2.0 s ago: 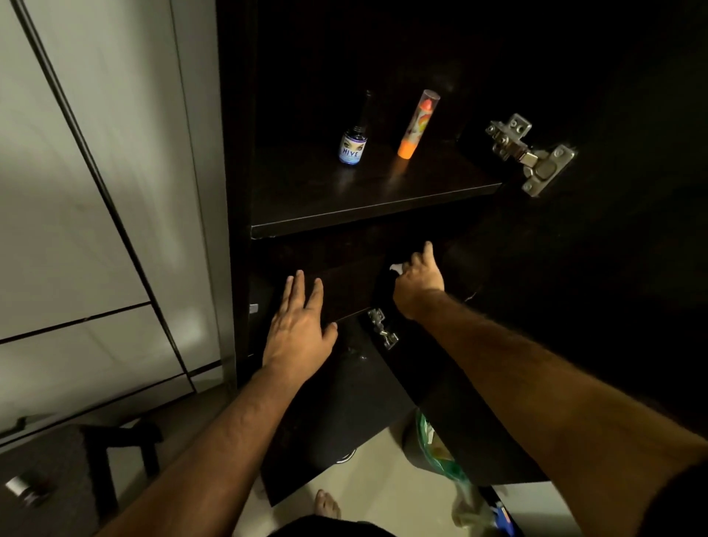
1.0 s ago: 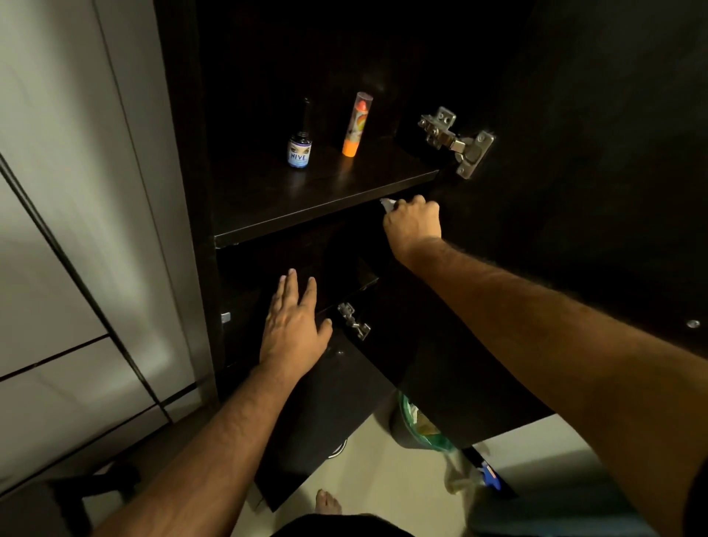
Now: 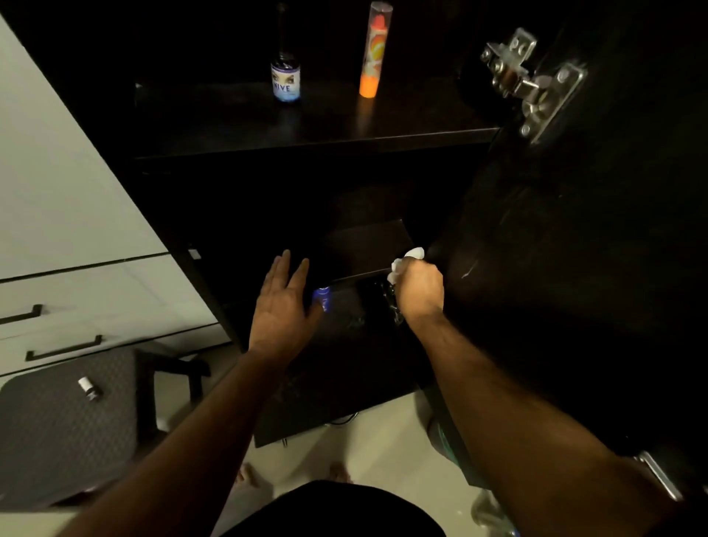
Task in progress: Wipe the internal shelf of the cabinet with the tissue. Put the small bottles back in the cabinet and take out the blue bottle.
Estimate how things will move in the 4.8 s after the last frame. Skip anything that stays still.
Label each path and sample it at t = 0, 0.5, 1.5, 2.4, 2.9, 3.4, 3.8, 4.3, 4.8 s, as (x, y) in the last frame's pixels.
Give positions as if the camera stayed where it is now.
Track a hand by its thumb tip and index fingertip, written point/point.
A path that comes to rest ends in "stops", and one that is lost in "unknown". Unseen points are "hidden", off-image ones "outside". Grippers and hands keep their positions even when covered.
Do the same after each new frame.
white tissue: (405, 261) (334, 275) (212, 340) (105, 399) (37, 443) (68, 434) (73, 425) (73, 433) (73, 433)
dark nail polish bottle with white cap: (90, 389) (90, 389) (90, 389) (90, 389) (90, 389) (90, 389) (90, 389) (91, 390) (104, 397)
left hand: (320, 296)/(300, 255) (276, 340)/(249, 293) (174, 386)/(154, 334) (83, 409)/(93, 401) (8, 458)/(14, 455) (35, 450)/(41, 450) (50, 418)/(55, 415) (87, 399)/(93, 393) (96, 408)/(98, 401)
right hand: (400, 266)/(408, 269) (331, 290)/(327, 294) (209, 355)/(204, 356) (104, 395)/(115, 371) (46, 431)/(49, 427) (75, 421)/(85, 418) (103, 395)/(107, 394) (96, 390)/(96, 389) (117, 401)/(115, 397)

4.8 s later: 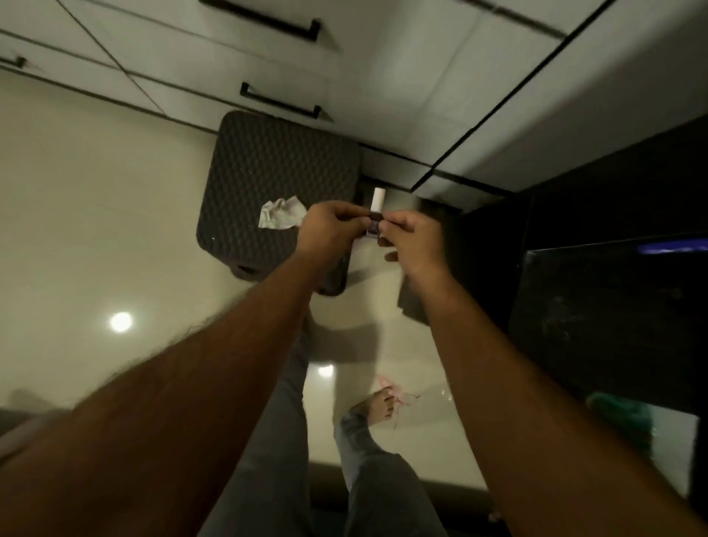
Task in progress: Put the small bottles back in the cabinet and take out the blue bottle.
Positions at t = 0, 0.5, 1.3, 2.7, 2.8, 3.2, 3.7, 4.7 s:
dark nail polish bottle with white cap: (376, 213) outside outside outside stops
blue Nivea lotion bottle: (675, 247) (675, 247) (675, 247) (675, 247) (675, 247) (675, 247) (675, 247) (688, 235)
left hand: (367, 222)/(370, 214) outside outside outside outside outside outside (677, 258)/(673, 219)
right hand: (384, 225)/(379, 217) outside outside outside outside outside outside (681, 256)/(699, 232)

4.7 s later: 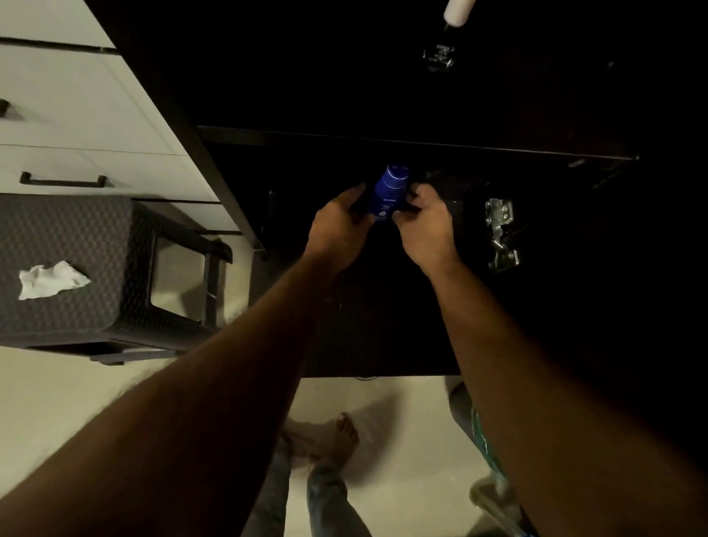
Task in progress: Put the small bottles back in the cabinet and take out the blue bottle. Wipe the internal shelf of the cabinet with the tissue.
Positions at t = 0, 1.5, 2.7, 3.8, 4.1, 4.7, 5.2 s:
white tissue: (51, 280) (51, 280) (56, 278) (362, 325) (390, 279) (419, 269) (427, 252)
blue Nivea lotion bottle: (389, 193) (62, 288) (81, 225) (81, 225) (81, 225) hidden hidden
left hand: (369, 215)/(358, 181) (35, 304)/(38, 289) (50, 287)/(51, 275) (332, 326)/(326, 333) (333, 286)/(334, 289) (349, 265)/(352, 258) (351, 265)/(355, 254)
right hand: (395, 214)/(406, 188) (65, 299)/(81, 286) (76, 232)/(88, 224) (372, 308)/(375, 303) (418, 249)/(441, 239) (370, 282)/(415, 251) (383, 274)/(417, 241)

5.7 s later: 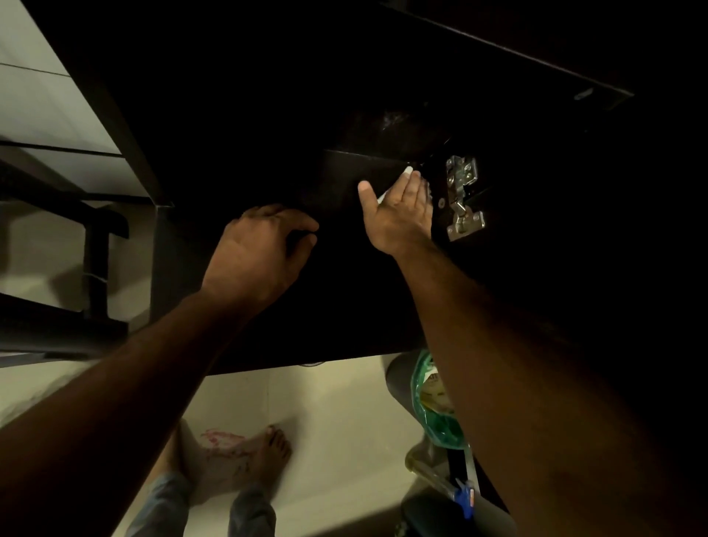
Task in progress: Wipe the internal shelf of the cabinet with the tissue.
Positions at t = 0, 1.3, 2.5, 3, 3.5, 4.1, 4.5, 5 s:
white tissue: (398, 185) (423, 269) (396, 292) (373, 267) (347, 242) (395, 193) (400, 179) (345, 169)
left hand: (311, 233)/(315, 221) (333, 303)/(335, 284) (254, 318)/(259, 282) (255, 308)/(250, 254) (262, 289)/(259, 234) (267, 242)/(267, 194) (271, 236)/(268, 195) (236, 248)/(233, 207)
right hand: (367, 185)/(413, 174) (376, 292)/(415, 259) (343, 315)/(383, 280) (309, 292)/(358, 252) (286, 280)/(327, 233) (352, 215)/(382, 183) (358, 193)/(388, 160) (283, 163)/(332, 151)

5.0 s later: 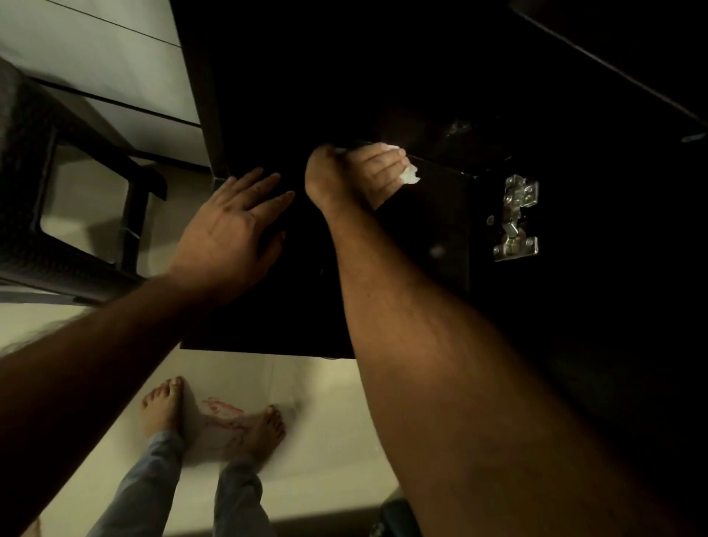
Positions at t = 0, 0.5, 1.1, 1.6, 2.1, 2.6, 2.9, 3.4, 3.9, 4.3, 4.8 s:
white tissue: (399, 169) (377, 166) (377, 217) (386, 229) (343, 258) (302, 283) (324, 263) (261, 276) (245, 297) (230, 281) (243, 264)
left hand: (283, 232)/(286, 191) (262, 251)/(271, 203) (233, 251)/(244, 200) (223, 270)/(230, 216) (210, 282)/(213, 227) (197, 290)/(195, 235) (178, 283)/(176, 229) (169, 287)/(167, 235) (162, 315)/(145, 247) (156, 315)/(140, 247) (143, 288)/(129, 223)
right hand: (339, 154)/(389, 149) (323, 176)/(366, 145) (336, 247)/(363, 203) (340, 254)/(374, 214) (287, 289)/(327, 244) (256, 324)/(286, 269) (266, 296)/(309, 248) (208, 322)/(247, 265) (204, 353)/(227, 292) (181, 339)/(211, 276) (198, 312)/(230, 256)

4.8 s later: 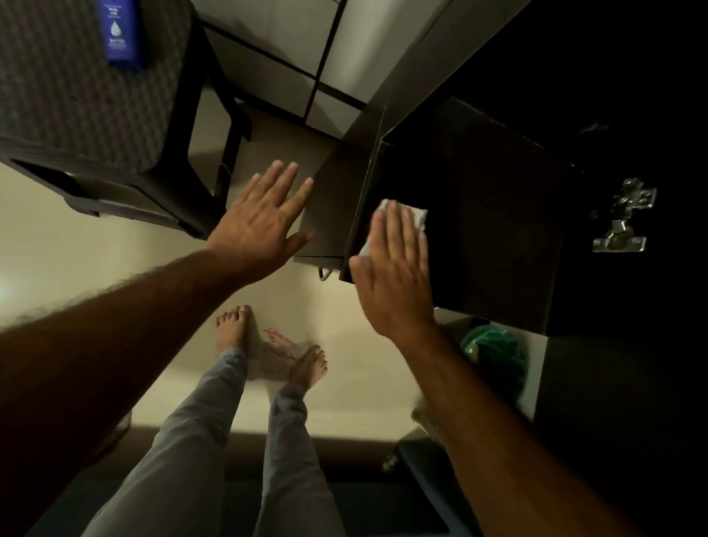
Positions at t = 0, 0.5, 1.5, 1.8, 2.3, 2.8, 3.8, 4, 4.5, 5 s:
white tissue: (399, 220) (406, 178) (456, 188) (433, 125) (432, 114) (493, 135) (432, 108) (432, 110) (433, 117) (444, 132)
left hand: (313, 227)/(308, 170) (312, 219)/(306, 163) (369, 218)/(370, 161) (379, 221)/(379, 165) (384, 210)/(379, 155) (411, 218)/(401, 168) (358, 188)/(348, 132) (356, 174)/(345, 119) (429, 64)/(421, 48) (470, 8)/(491, 29)
right hand: (361, 254)/(384, 212) (354, 200)/(391, 162) (421, 219)/(442, 174) (403, 163)/(408, 121) (402, 147)/(397, 141) (475, 167)/(479, 118) (403, 137)/(402, 121) (415, 133)/(414, 112) (543, 90)/(448, 76) (555, 65)/(459, 52)

